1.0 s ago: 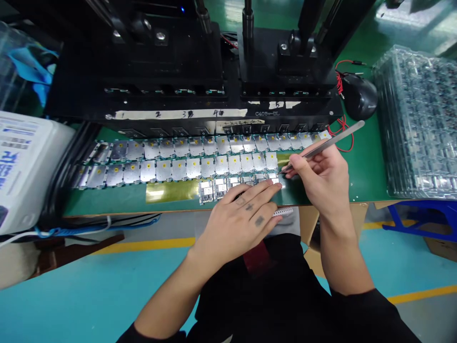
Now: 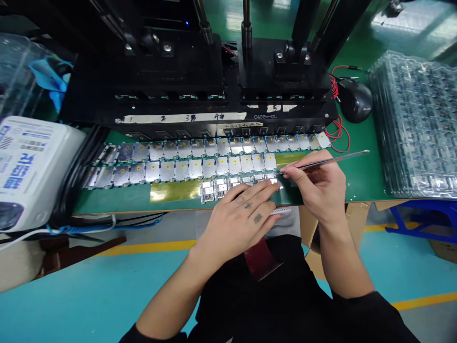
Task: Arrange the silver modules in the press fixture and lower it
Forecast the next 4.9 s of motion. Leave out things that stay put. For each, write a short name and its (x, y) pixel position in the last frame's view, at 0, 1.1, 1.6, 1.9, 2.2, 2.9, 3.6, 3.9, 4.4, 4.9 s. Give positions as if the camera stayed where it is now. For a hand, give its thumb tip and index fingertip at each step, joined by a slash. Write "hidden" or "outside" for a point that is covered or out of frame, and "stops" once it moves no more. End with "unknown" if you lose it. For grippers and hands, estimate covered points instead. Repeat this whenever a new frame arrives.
metal tweezers: (325, 161) (403, 72) (445, 132) hidden hidden hidden hidden hidden hidden hidden
dark red sticker sheet: (261, 259) (370, 117) (359, 120) stops
silver module: (234, 183) (234, 183) (234, 183) (234, 183) (234, 183) (238, 192) (236, 186) (237, 187) (236, 187) hidden
silver module: (247, 180) (247, 180) (247, 180) (247, 180) hidden hidden hidden hidden hidden (254, 188)
left hand: (279, 213)/(274, 207) (225, 235)/(233, 235) (205, 211)/(209, 199) (205, 209)/(208, 193) (197, 196)/(202, 191) (226, 202)/(227, 182) (220, 194)/(224, 188) (224, 184)/(224, 177) (221, 202)/(227, 193) (254, 205)/(256, 186)
right hand: (286, 169)/(290, 170) (401, 102)/(396, 118) (424, 137)/(437, 143) unknown

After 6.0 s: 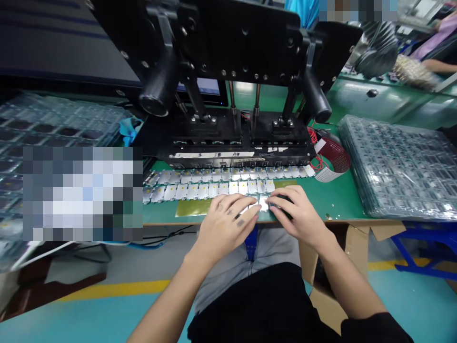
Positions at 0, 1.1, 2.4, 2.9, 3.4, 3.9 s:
left hand: (254, 215)/(260, 208) (262, 218)/(267, 208) (243, 216)/(248, 209) (242, 217)/(248, 211) (227, 222)/(234, 213) (226, 223)/(234, 214)
right hand: (274, 209)/(266, 201) (277, 196)/(273, 196) (272, 212)/(266, 206) stops

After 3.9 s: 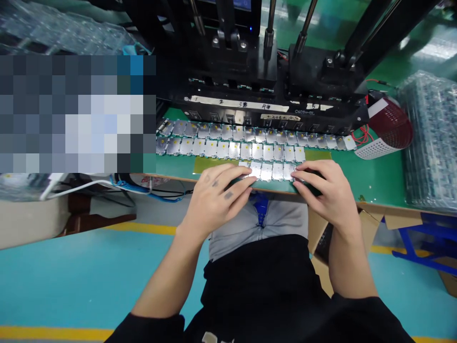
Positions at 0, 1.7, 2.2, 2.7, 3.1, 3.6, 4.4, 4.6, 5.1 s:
metal tweezers: hidden hidden hidden (426, 192) (304, 153) (285, 150) (281, 152) (283, 150) (293, 150)
left hand: (246, 188)/(256, 180) (243, 193)/(259, 183) (249, 192)/(259, 182) (263, 198)/(271, 184) (254, 199)/(258, 185) (241, 196)/(246, 182) (234, 190)/(240, 178) (233, 190)/(239, 177) (250, 197)/(256, 180)
right hand: (297, 183)/(292, 176) outside unknown

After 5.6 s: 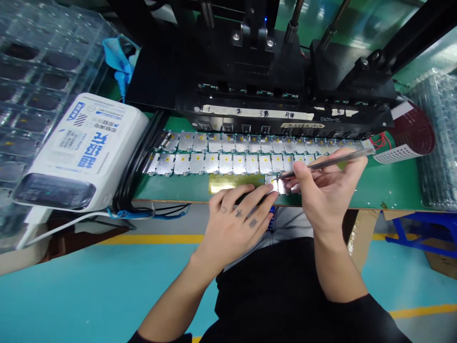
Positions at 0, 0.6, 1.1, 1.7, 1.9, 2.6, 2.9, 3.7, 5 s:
metal tweezers: (326, 163) (337, 178) (312, 171) (319, 173) (361, 167) (338, 160) (337, 161) (319, 172) (315, 169)
left hand: (269, 211)/(276, 195) (261, 213)/(268, 198) (249, 205)/(254, 192) (247, 205)/(255, 191) (253, 209)/(263, 193) (281, 216)/(287, 197) (281, 215)/(287, 197) (247, 206)/(256, 193) (248, 203)/(255, 190)
right hand: (293, 164)/(328, 162) (290, 175)/(335, 175) (273, 174)/(305, 169) (282, 171)/(320, 173) (313, 161)/(355, 170) (305, 160)/(339, 158) (306, 161)/(338, 158) (277, 173)/(317, 171) (276, 168)/(313, 166)

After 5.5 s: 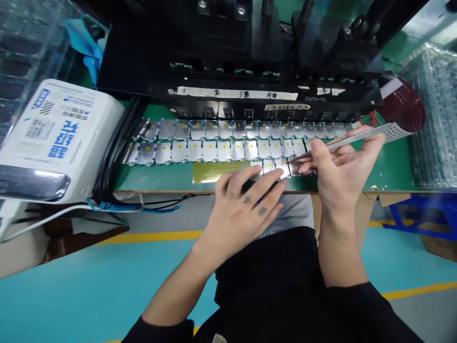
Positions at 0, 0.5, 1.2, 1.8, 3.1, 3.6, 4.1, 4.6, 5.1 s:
metal tweezers: (339, 144) (335, 140) (339, 142) (285, 148) (356, 137) (344, 137) (343, 138) (358, 137) (281, 145)
left hand: (275, 202)/(281, 183) (285, 201)/(290, 181) (286, 203)/(291, 183) (236, 193)/(243, 175) (282, 203)/(286, 185) (295, 203)/(300, 180) (295, 201)/(301, 180) (296, 208)/(300, 186) (227, 190)/(234, 175)
right hand: (312, 139)/(348, 138) (306, 140)/(334, 133) (312, 145)/(343, 139) (247, 153)/(284, 148) (332, 133)/(365, 134) (316, 137)/(346, 134) (314, 139)/(343, 134) (329, 137)/(367, 137) (246, 155)/(286, 144)

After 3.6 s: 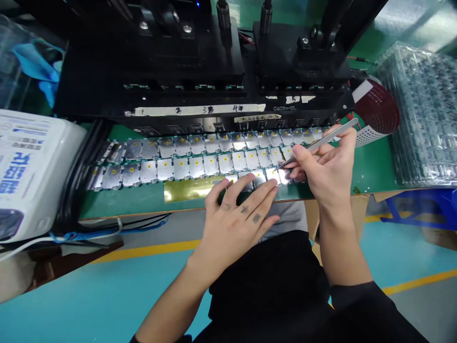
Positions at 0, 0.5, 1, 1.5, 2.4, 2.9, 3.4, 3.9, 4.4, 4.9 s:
metal tweezers: (318, 144) (317, 144) (329, 145) (246, 160) (248, 160) (266, 163) (335, 143) (328, 142) (327, 142) (339, 141)
left hand: (276, 212)/(280, 189) (276, 211)/(280, 190) (276, 218)/(279, 196) (205, 205)/(209, 191) (205, 205)/(209, 191) (201, 205)/(205, 193) (284, 213)/(291, 197) (291, 210)/(294, 192) (291, 210)/(294, 192) (294, 213)/(297, 193)
right hand: (289, 145)/(321, 140) (288, 148)/(318, 140) (300, 146)/(340, 143) (212, 173)/(252, 158) (217, 170)/(249, 160) (232, 163)/(279, 159) (311, 144)/(341, 137) (302, 145)/(330, 137) (300, 146)/(330, 137) (314, 142)/(349, 137)

